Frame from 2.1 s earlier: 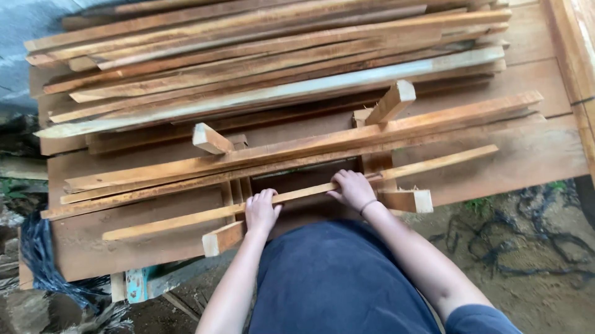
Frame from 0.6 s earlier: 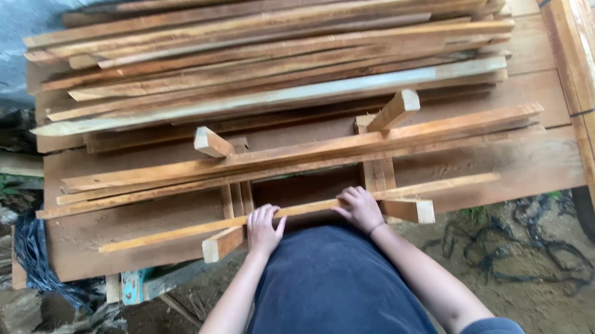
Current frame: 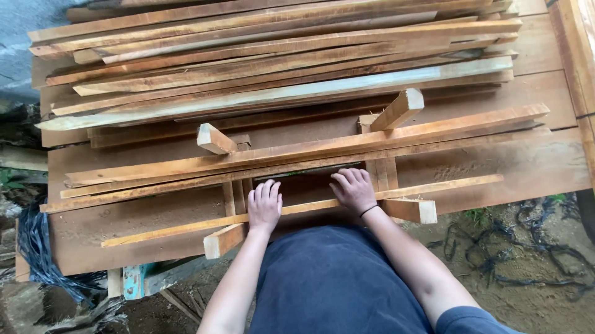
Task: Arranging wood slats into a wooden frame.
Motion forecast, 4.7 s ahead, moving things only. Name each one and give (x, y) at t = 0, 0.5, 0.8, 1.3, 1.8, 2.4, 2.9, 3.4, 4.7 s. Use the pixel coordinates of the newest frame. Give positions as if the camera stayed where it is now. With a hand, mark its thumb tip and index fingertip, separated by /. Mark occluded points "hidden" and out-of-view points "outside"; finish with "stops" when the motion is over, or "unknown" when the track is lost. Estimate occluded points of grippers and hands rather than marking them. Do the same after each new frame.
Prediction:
long speckled wood slat: (296, 168) (296, 170) (299, 176) (300, 188) (301, 195) (303, 198) stops
orange square-ended wood slat: hidden hidden (311, 160) (311, 160) (311, 160) (311, 160) (311, 160) (311, 160) (309, 178)
left hand: (280, 195)/(278, 182) (274, 194)/(267, 176) (286, 194)/(272, 177) (286, 194)/(271, 183) (280, 191)/(273, 197) (284, 190)/(277, 204) (280, 188)/(275, 196) (283, 193)/(283, 183) (289, 192)/(275, 174)
right hand: (332, 184)/(333, 175) (332, 181)/(337, 161) (329, 183)/(334, 167) (331, 180)/(338, 174) (332, 180)/(344, 186) (331, 184)/(345, 192) (331, 183)/(343, 187) (330, 184)/(334, 167) (329, 185)/(336, 166)

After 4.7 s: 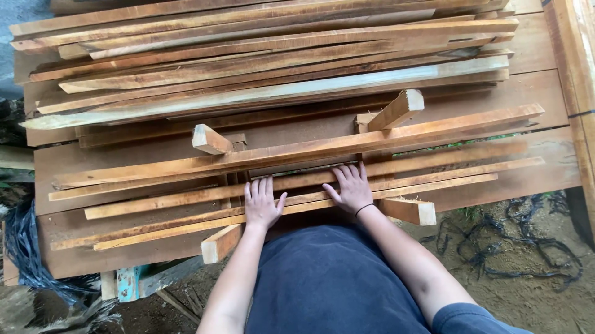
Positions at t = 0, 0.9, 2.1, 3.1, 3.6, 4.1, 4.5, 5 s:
orange square-ended wood slat: (305, 180) (308, 192) (309, 193) (314, 191) stops
wide tapered wood slat: (301, 150) (301, 150) (301, 150) (305, 148) (307, 163) (312, 207) stops
left hand: (285, 194)/(271, 176) (277, 186)/(270, 199) (276, 191)/(271, 196) (293, 167)/(284, 156) (282, 179)/(275, 157) (286, 225)/(283, 204) (286, 224)/(288, 210) (285, 220)/(286, 209)
right hand: (325, 187)/(332, 168) (325, 180)/(336, 179) (329, 181)/(336, 186) (323, 161)/(331, 146) (325, 173)/(330, 152) (337, 213)/(336, 193) (338, 213)/(336, 201) (335, 212)/(336, 201)

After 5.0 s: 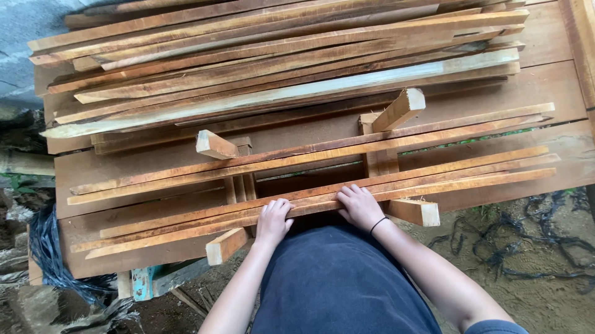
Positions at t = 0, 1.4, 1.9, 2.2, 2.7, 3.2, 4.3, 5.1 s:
golden pointed wood slat: (307, 158) (307, 158) (307, 158) (307, 158) (307, 158) (304, 158) (306, 183) (306, 182)
left hand: (291, 220)/(292, 210) (289, 223)/(292, 213) (298, 221)/(289, 207) (291, 225)/(291, 211) (303, 219)/(293, 209) (288, 189)/(268, 164) (286, 188)/(273, 183) (279, 185)/(274, 183)
right hand: (341, 212)/(341, 201) (342, 214)/(339, 203) (330, 212)/(335, 197) (332, 214)/(333, 203) (331, 215)/(330, 203) (322, 184)/(334, 154) (324, 182)/(334, 168) (323, 180)/(334, 172)

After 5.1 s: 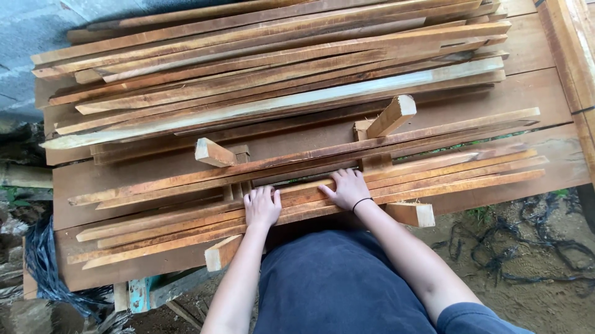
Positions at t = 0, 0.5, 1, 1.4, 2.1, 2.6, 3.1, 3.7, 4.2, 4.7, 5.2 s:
pale pointed slat with dark side: (311, 168) (311, 168) (311, 168) (311, 168) (312, 170) (312, 179) (311, 184) (311, 188) (313, 203) stops
left hand: (277, 192)/(272, 191) (272, 192)/(270, 192) (274, 193)/(271, 199) (275, 194)/(272, 185) (279, 199)/(267, 181) (285, 193)/(266, 182) (280, 193)/(271, 188) (274, 195)/(273, 191) (281, 201)/(277, 208) (294, 219)/(284, 209) (286, 201)/(281, 207)
right hand: (321, 187)/(331, 179) (325, 185)/(331, 178) (324, 187)/(327, 184) (324, 187)/(325, 173) (319, 190)/(329, 163) (319, 187)/(330, 168) (320, 186)/(330, 175) (326, 186)/(329, 176) (322, 199)/(334, 196) (322, 222)/(327, 199) (326, 196)/(332, 195)

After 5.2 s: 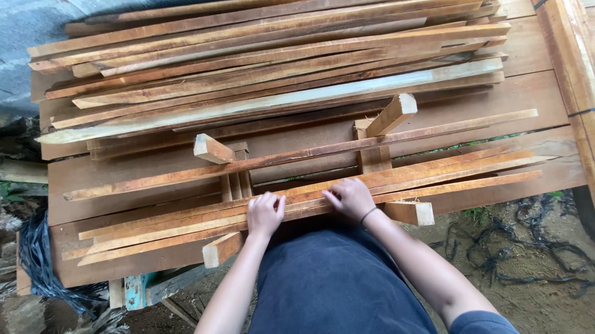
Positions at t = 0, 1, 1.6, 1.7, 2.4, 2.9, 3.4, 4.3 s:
reddish-brown mottled wood slat: (301, 154) (300, 167) (302, 166) (303, 170) (303, 179) (309, 181) (305, 190) (305, 190)
left hand: (285, 197)/(279, 204) (282, 185)/(266, 165) (289, 185)/(268, 167) (290, 185)/(269, 172) (282, 181)/(269, 184) (278, 181)/(271, 180) (276, 184)/(273, 191) (277, 196)/(275, 201)
right hand: (325, 193)/(331, 192) (324, 178)/(332, 154) (320, 179)/(332, 156) (318, 180)/(332, 158) (319, 180)/(335, 170) (322, 179)/(331, 170) (324, 181)/(334, 180) (324, 195)/(329, 185)

